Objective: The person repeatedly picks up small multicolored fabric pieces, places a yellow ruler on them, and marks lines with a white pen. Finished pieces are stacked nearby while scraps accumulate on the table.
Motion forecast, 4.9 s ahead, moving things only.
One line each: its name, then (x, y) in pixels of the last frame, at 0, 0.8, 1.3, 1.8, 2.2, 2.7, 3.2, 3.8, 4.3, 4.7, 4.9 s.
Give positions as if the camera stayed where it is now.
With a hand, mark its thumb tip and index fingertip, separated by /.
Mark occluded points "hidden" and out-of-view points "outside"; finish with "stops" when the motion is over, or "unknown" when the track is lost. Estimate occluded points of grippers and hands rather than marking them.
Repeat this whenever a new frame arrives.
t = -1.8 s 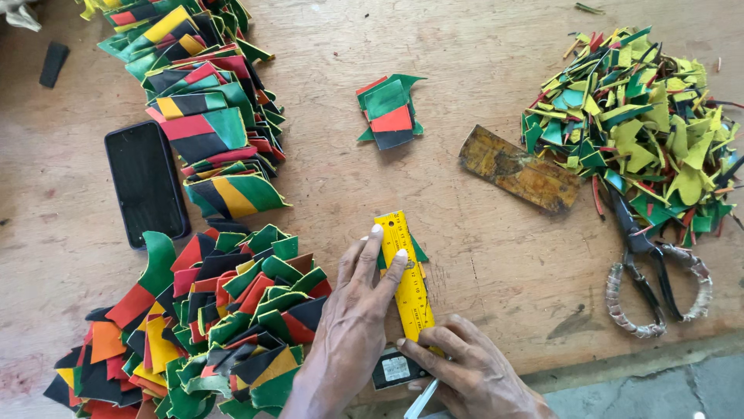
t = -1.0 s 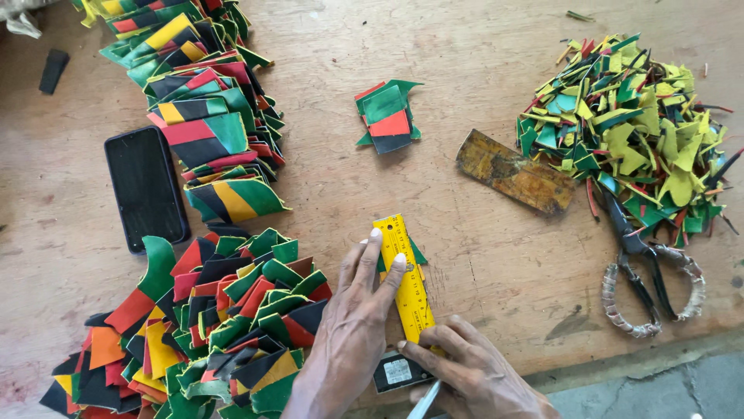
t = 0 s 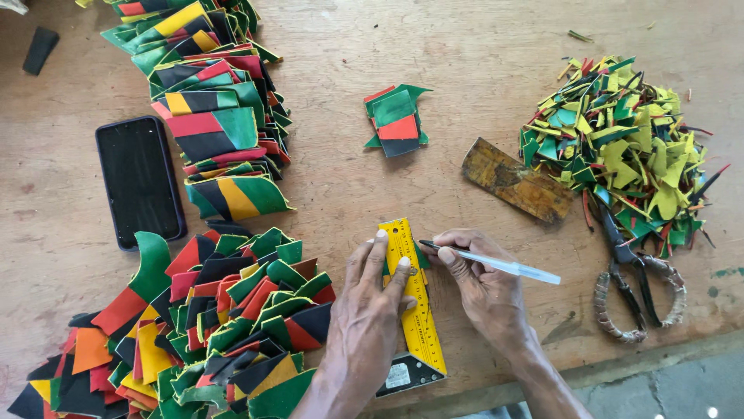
yellow try square ruler with black handle: (413, 297) (412, 297) (411, 296) (412, 297) (477, 283) (471, 278) (472, 271) stops
white pen: (493, 262) (488, 263) (496, 315) (434, 404) (456, 357) (447, 354) (449, 344) (376, 298) (387, 243) (439, 328) (464, 346)
green, yellow and black striped fabric piece: (407, 265) (406, 267) (405, 265) (405, 266) (401, 276) (417, 178) (393, 139) stops
fan-shaped green, yellow and black fabric piece: (274, 379) (274, 379) (274, 379) (274, 379) (274, 379) hidden hidden (263, 394) (366, 288) (366, 291) (375, 297)
loose heap of multicolored fabric pieces: (189, 333) (189, 333) (189, 333) (189, 333) (189, 333) (189, 333) (189, 333) (188, 346) (210, 328) stops
left hand: (408, 302)/(403, 264) (409, 303)/(403, 264) (406, 302)/(401, 262) (387, 302)/(400, 256) (396, 297)/(380, 241) (411, 178)/(404, 134) (341, 300)/(339, 253) (282, 410)/(226, 392) (374, 307)/(331, 261) (363, 327)/(344, 268) (365, 314)/(370, 287)
right hand: (443, 253)/(438, 242) (438, 254)/(432, 243) (444, 295)/(442, 284) (434, 385)/(409, 353) (455, 372)/(457, 323) (447, 363)/(450, 318) (444, 358)/(451, 312) (356, 313)/(339, 267) (364, 258)/(348, 224) (447, 359)/(443, 296) (458, 366)/(457, 315)

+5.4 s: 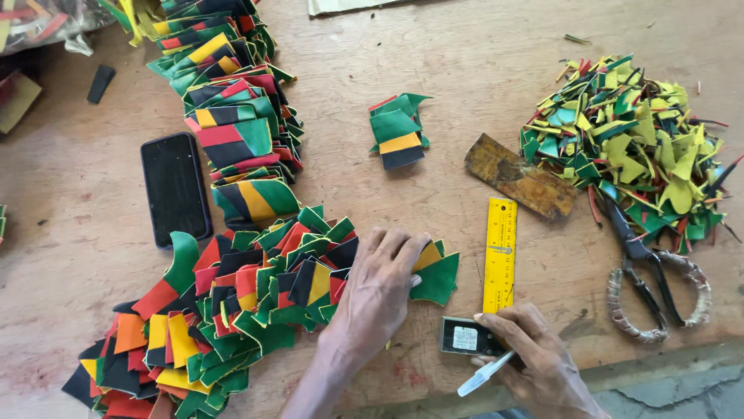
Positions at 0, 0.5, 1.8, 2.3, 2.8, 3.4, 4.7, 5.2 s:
yellow try square ruler with black handle: (499, 275) (500, 274) (495, 282) (438, 279) stops
white pen: (492, 369) (491, 369) (468, 372) (432, 381) (437, 382) (441, 381) (529, 295) (515, 286)
fan-shaped green, yellow and black fabric piece: (428, 267) (384, 275) (434, 246) stops
left hand: (412, 277)/(426, 236) (370, 276)/(380, 259) (417, 281)/(432, 249) (414, 273)/(424, 230) (411, 271)/(429, 232) (413, 272)/(431, 233) (437, 281)/(424, 234) (435, 282)/(423, 233)
right hand: (478, 364)/(480, 317) (475, 359)/(480, 313) (486, 372)/(475, 322) (456, 365)/(430, 326) (453, 374)/(430, 325) (456, 373)/(431, 327) (481, 275)/(479, 261) (466, 265)/(465, 254)

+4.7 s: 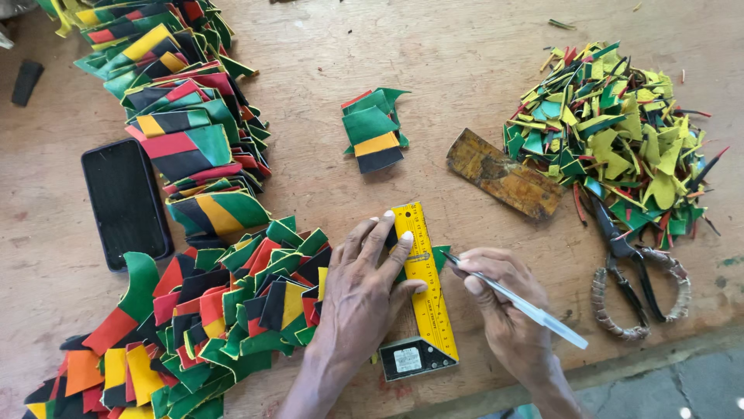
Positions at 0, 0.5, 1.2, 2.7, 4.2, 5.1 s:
yellow try square ruler with black handle: (425, 283) (424, 281) (424, 283) (480, 259) (423, 285) (423, 286)
white pen: (517, 301) (503, 292) (415, 372) (473, 355) (416, 388) (531, 343)
fan-shaped green, yellow and black fabric piece: (418, 249) (417, 248) (417, 250) (405, 271) (411, 259) (408, 258)
left hand: (422, 288)/(406, 238) (420, 289)/(405, 237) (418, 287)/(407, 239) (404, 309)/(411, 258) (396, 280)/(406, 241) (419, 296)/(409, 238)
right hand: (467, 281)/(464, 266) (452, 271)/(450, 260) (438, 381)/(417, 335) (489, 356)/(468, 312) (439, 376)/(414, 337) (476, 328)/(464, 305)

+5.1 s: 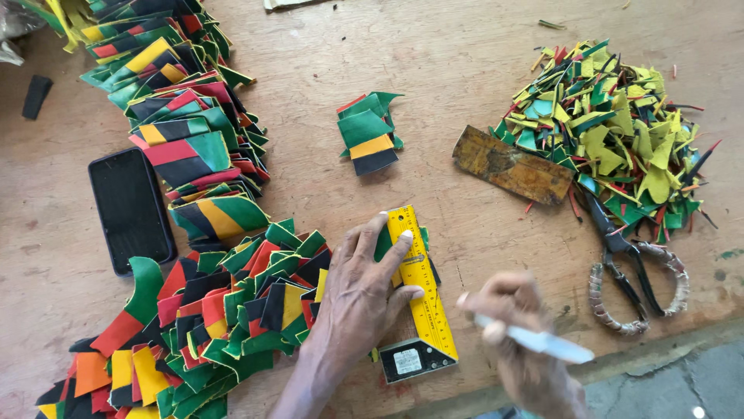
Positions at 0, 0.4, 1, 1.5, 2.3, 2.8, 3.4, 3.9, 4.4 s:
yellow try square ruler with black handle: (421, 285) (420, 285) (418, 286) (419, 287) (474, 277) (473, 271) stops
white pen: (529, 339) (497, 262) (493, 282) (510, 331) (447, 348) (451, 342) (455, 340) stops
fan-shaped green, yellow and black fabric piece: (406, 258) (406, 258) (405, 259) (405, 259) (406, 258) (415, 253) (374, 137) stops
black and yellow fabric piece with green edge: (322, 283) (322, 283) (322, 283) (322, 283) (322, 283) (322, 283) (322, 283) (339, 311) (337, 312)
left hand: (418, 295)/(406, 238) (419, 295)/(410, 236) (417, 296)/(408, 236) (416, 297)/(407, 236) (394, 275)/(379, 217) (402, 252)/(401, 223) (379, 174)/(376, 118) (356, 291)/(363, 284) (333, 300)/(345, 284)
right hand: (474, 326)/(462, 303) (450, 250)/(445, 239) (447, 268)/(442, 257) (461, 309)/(459, 301) (445, 367)/(446, 318) (443, 363)/(449, 315) (444, 359)/(453, 310) (441, 361)/(449, 309) (441, 357)/(446, 303)

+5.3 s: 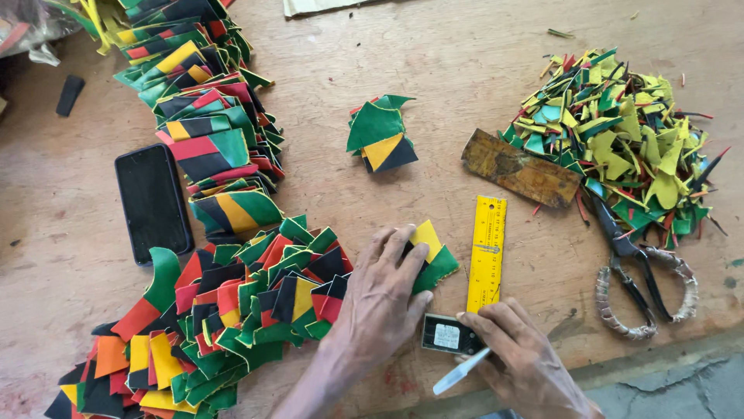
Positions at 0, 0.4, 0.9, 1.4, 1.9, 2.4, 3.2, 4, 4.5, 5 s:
yellow try square ruler with black handle: (485, 274) (439, 278) (434, 278) stops
white pen: (466, 367) (434, 383) (434, 384) (434, 384) (433, 383) (434, 384) (435, 384) (435, 382) (530, 293) (506, 292)
black and yellow fabric piece with green edge: (423, 255) (434, 253) (444, 246) (450, 242) (453, 239) (453, 240) (446, 240) (442, 241) (428, 245) (412, 243)
left hand: (426, 299)/(423, 247) (418, 293)/(420, 231) (407, 287)/(418, 232) (408, 286)/(423, 234) (407, 286)/(425, 234) (407, 286)/(425, 234) (411, 287)/(424, 237) (428, 293)/(419, 239) (431, 281)/(418, 242) (429, 279)/(415, 241)
right hand: (471, 361)/(463, 315) (461, 371)/(431, 326) (456, 370)/(426, 327) (459, 372)/(428, 329) (454, 372)/(429, 328) (456, 372)/(429, 329) (458, 373)/(430, 329) (449, 380)/(428, 330) (485, 278)/(475, 265) (459, 273)/(457, 263)

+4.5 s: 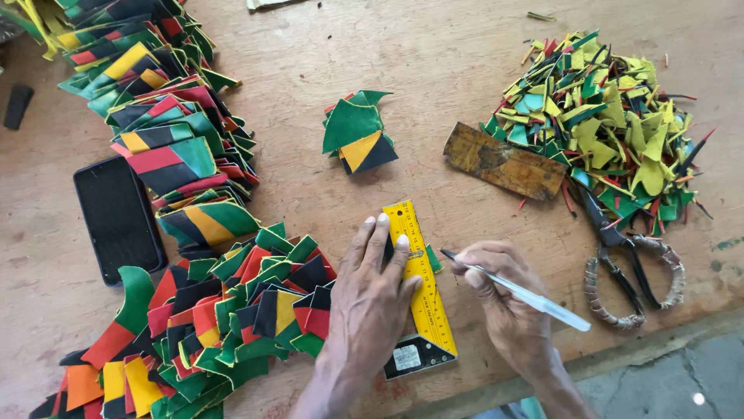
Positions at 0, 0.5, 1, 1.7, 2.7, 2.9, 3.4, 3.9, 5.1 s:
yellow try square ruler with black handle: (420, 280) (416, 279) (417, 281) (483, 279) (473, 268) (453, 268) (408, 284) (430, 290) (414, 279)
white pen: (518, 291) (494, 291) (417, 368) (467, 357) (467, 365) (447, 387) (423, 384) (444, 389) (431, 386)
left hand: (417, 281)/(402, 241) (416, 280)/(399, 240) (390, 279)/(400, 239) (394, 283)/(386, 215) (406, 293)/(397, 247) (389, 280)/(395, 240) (382, 277)/(391, 232) (384, 273)/(383, 215) (396, 278)/(405, 237)
right hand: (472, 276)/(462, 263) (445, 273)/(443, 262) (445, 369)/(420, 326) (466, 371)/(458, 318) (458, 359)/(456, 312) (445, 368)/(435, 321) (438, 373)/(400, 334) (421, 388)/(421, 340) (417, 378)/(408, 331)

